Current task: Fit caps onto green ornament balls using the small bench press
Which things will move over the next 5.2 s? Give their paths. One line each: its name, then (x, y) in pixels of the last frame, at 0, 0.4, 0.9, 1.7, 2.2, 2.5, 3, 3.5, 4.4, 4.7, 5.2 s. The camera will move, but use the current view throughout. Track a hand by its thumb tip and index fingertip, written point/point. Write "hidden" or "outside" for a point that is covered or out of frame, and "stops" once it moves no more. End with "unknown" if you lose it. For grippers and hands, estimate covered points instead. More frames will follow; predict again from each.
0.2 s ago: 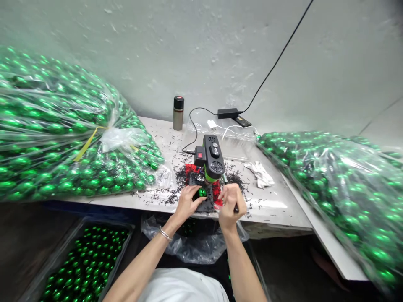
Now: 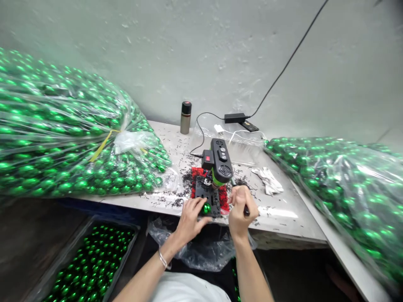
press lever with black grip: (246, 211) (240, 215) (240, 216) (248, 207) (248, 208) (244, 212) (231, 221) (228, 220) (239, 215) (239, 216) (246, 209)
green ornament ball: (206, 208) (185, 237) hidden hidden hidden hidden hidden hidden hidden hidden hidden
green ornament ball: hidden hidden (178, 180) (199, 191) (206, 195) (208, 196) (209, 197) (209, 195) hidden hidden hidden
green ornament ball: hidden hidden hidden hidden hidden hidden hidden hidden hidden (172, 172) (204, 191)
left hand: (210, 216)/(207, 199) (166, 169)/(169, 169) (178, 179)/(179, 175) (201, 189)/(197, 186) (207, 198)/(206, 191) (209, 200)/(208, 192) (208, 200)/(208, 192) (209, 198)/(208, 190) (168, 168)/(168, 165) (173, 172)/(172, 165) (204, 194)/(204, 187)
right hand: (240, 191)/(231, 202) (236, 196)/(229, 209) (235, 198)/(227, 209) (240, 187)/(235, 203) (240, 188)/(234, 204) (237, 194)/(231, 208) (228, 211)/(220, 215) (226, 209)/(220, 215) (234, 197)/(228, 209) (233, 198)/(226, 210) (238, 190)/(232, 204)

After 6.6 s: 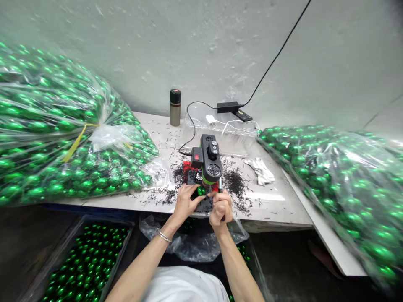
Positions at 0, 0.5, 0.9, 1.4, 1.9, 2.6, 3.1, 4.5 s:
press lever with black grip: (223, 216) (240, 204) (234, 211) (232, 212) (233, 212) (237, 207) (233, 213) (233, 212)
green ornament ball: (201, 191) (197, 197) (176, 248) hidden hidden hidden hidden hidden
green ornament ball: hidden hidden hidden hidden (179, 182) (196, 189) (201, 191) (196, 228)
green ornament ball: hidden hidden hidden hidden (173, 194) hidden hidden (184, 239)
left hand: (203, 194)/(201, 187) (202, 200)/(199, 190) (168, 186)/(173, 180) (153, 162)/(154, 156) (179, 181)/(181, 174) (199, 193)/(198, 185) (203, 194)/(202, 185) (199, 218)/(196, 228)
right hand: (221, 206)/(213, 210) (230, 187)/(223, 199) (227, 192)/(221, 205) (227, 193)/(221, 207) (227, 193)/(220, 206) (229, 187)/(222, 202) (226, 195)/(220, 208) (228, 191)/(220, 204)

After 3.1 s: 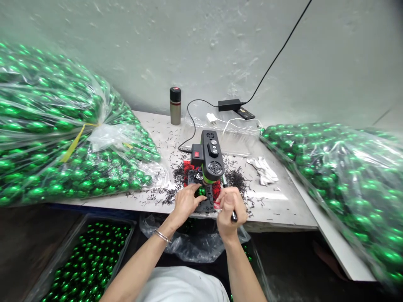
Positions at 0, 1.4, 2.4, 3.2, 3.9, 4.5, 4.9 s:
press lever with black grip: (234, 216) (234, 214) (241, 205) (233, 215) (232, 219) (236, 213) (234, 215)
green ornament ball: (201, 191) (196, 229) hidden hidden hidden hidden hidden
green ornament ball: hidden (184, 241) (194, 189) (201, 192) (202, 191) (183, 238) hidden
left hand: (204, 195)/(202, 185) (199, 219)/(196, 229) (198, 190)/(195, 184) (203, 195)/(202, 187) (204, 195)/(203, 187) (173, 194)/(179, 190) (160, 159)/(156, 150)
right hand: (226, 197)/(220, 210) (228, 193)/(220, 206) (232, 184)/(227, 201) (227, 196)/(222, 210) (227, 199)/(220, 210) (229, 191)/(223, 207) (227, 193)/(221, 209)

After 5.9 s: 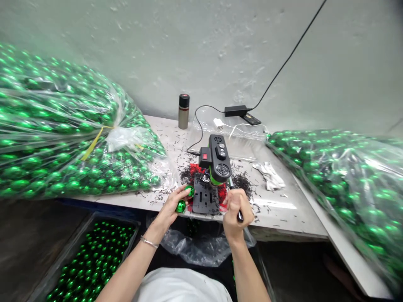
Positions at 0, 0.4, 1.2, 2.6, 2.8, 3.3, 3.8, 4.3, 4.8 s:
press lever with black grip: (239, 216) (244, 212) (246, 209) (230, 219) (230, 220) (246, 211) (241, 214) stops
green ornament ball: (190, 191) (201, 191) (206, 193) (208, 194) (208, 194) (206, 192) (199, 235) hidden hidden
green ornament ball: (181, 206) hidden hidden hidden hidden hidden (182, 253) (190, 227) (197, 198)
left hand: (192, 190)/(189, 187) (206, 193)/(202, 186) (207, 197)/(205, 189) (210, 198)/(209, 191) (210, 197)/(209, 190) (209, 197)/(205, 189) (202, 231)/(197, 240) (194, 226)/(196, 215) (200, 195)/(198, 191)
right hand: (234, 196)/(229, 212) (236, 192)/(229, 206) (238, 188)/(232, 204) (228, 210)/(220, 214) (227, 209)/(220, 214) (237, 193)/(229, 204) (235, 194)/(227, 205) stops

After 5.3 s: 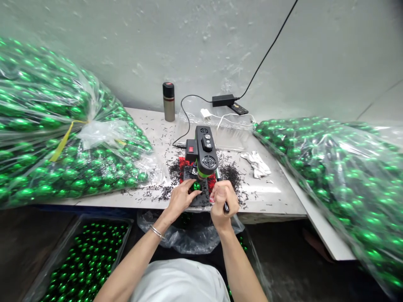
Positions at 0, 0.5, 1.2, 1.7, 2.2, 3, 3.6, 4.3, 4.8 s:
press lever with black grip: (225, 207) (219, 210) (223, 210) (228, 205) (227, 206) (226, 207) (230, 203) (232, 200) (222, 211)
green ornament ball: (196, 186) (198, 186) (197, 186) (177, 233) hidden hidden hidden hidden hidden
green ornament ball: hidden hidden hidden hidden hidden (150, 159) (186, 183) (195, 185) (198, 186)
green ornament ball: hidden hidden hidden hidden hidden (145, 170) (179, 194) hidden hidden
left hand: (199, 190)/(198, 181) (200, 190)/(198, 182) (200, 189)/(198, 181) (174, 192)/(177, 186) (149, 149)/(139, 141) (151, 156)/(154, 154) (187, 180)/(187, 175) (197, 190)/(196, 180) (199, 190)/(198, 181)
right hand: (220, 188)/(213, 201) (215, 199)/(209, 205) (221, 195)/(214, 204) (221, 185)/(215, 200) (222, 187)/(215, 200) (221, 189)/(214, 200) (223, 183)/(216, 196) (224, 181)/(217, 195) (217, 196)/(212, 205)

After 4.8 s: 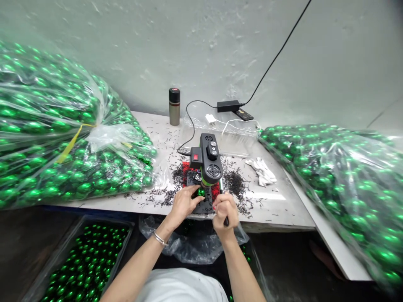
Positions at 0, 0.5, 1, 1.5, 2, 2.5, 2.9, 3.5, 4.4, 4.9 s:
press lever with black grip: (226, 221) (216, 217) (235, 216) (232, 217) (233, 217) (233, 216) (233, 217) (223, 220) (242, 211) (234, 216)
green ornament ball: (201, 192) (201, 194) (198, 210) hidden hidden hidden hidden hidden hidden hidden
green ornament ball: hidden hidden hidden (184, 231) (187, 195) (197, 190) (200, 192) (201, 193) (200, 211) hidden
left hand: (202, 196)/(202, 187) (201, 196)/(201, 188) (201, 214)/(198, 205) (187, 231)/(191, 220) (189, 194)/(187, 188) (198, 194)/(197, 186) (202, 196)/(201, 187) (203, 196)/(202, 188) (202, 216)/(201, 202) (157, 175)/(163, 173)
right hand: (222, 205)/(216, 214) (212, 207)/(209, 213) (227, 195)/(223, 211) (226, 198)/(221, 212) (226, 197)/(221, 211) (226, 195)/(221, 211) (226, 197)/(220, 211) (221, 210)/(212, 214) (232, 188)/(225, 203) (228, 194)/(220, 207)

